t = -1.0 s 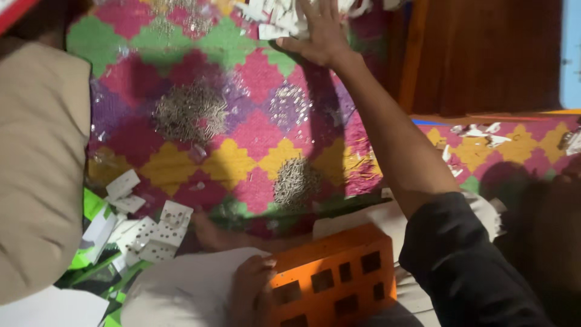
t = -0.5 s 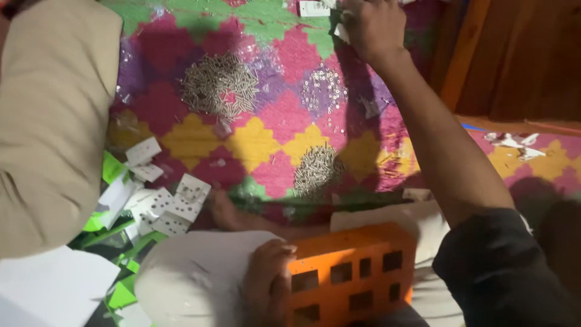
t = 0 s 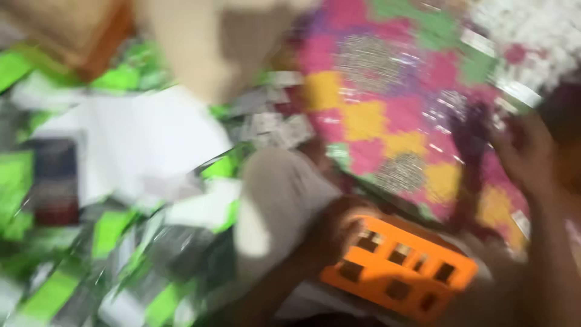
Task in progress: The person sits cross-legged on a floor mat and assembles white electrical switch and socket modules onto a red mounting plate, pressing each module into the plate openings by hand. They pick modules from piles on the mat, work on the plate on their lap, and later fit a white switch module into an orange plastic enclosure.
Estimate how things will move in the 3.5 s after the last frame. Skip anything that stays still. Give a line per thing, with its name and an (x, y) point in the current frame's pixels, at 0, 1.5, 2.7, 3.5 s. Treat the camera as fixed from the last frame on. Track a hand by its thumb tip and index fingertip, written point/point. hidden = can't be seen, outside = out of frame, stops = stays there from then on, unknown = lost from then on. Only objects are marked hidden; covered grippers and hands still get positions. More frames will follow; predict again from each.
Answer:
orange plastic enclosure with cutouts: (399, 268) (394, 264) (328, 234) (361, 252)
white module with red indicator: hidden hidden (523, 286) (563, 275)
left hand: (361, 224)/(373, 214) (378, 218)/(389, 204) (304, 186)/(304, 177) (332, 206)/(333, 193)
right hand: (485, 126)/(501, 112) (558, 260)/(578, 245) (520, 269)/(521, 269) (567, 285)/(573, 270)

